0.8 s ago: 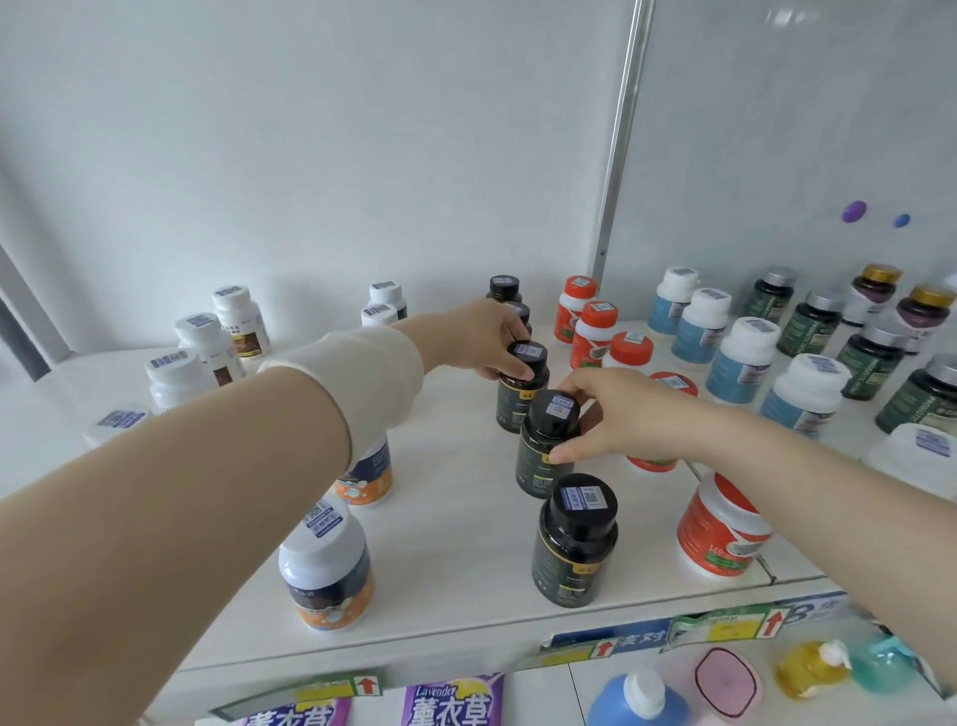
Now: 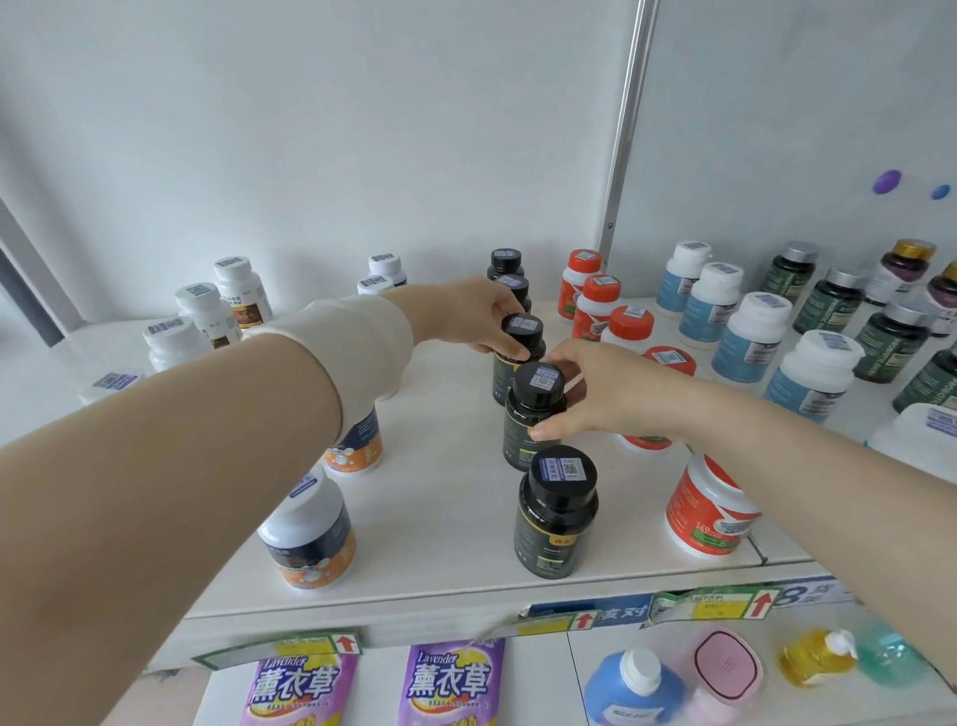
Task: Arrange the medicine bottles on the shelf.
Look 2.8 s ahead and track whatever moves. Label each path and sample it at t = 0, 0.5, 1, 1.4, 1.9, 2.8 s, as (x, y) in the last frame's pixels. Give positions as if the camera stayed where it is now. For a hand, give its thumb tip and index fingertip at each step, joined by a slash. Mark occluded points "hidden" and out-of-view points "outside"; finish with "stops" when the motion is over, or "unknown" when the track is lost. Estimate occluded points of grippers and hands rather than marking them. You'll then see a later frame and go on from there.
white bottle with blue and orange label: (353, 440) (353, 440) (353, 440) (346, 417) (342, 418) (313, 430)
white bottle with blue and orange label: hidden (363, 350) (363, 350) (358, 352) (355, 356) (286, 384)
left hand: (528, 353)/(525, 322) (323, 307)/(350, 265) (354, 348)/(366, 300) (369, 344)/(380, 312) (369, 353)/(381, 321) (71, 325)/(124, 289)
right hand: (523, 427)/(526, 369) (455, 334)/(462, 283) (346, 441)/(369, 370) (328, 447)/(353, 391) (335, 450)/(354, 398) (243, 344)/(258, 304)

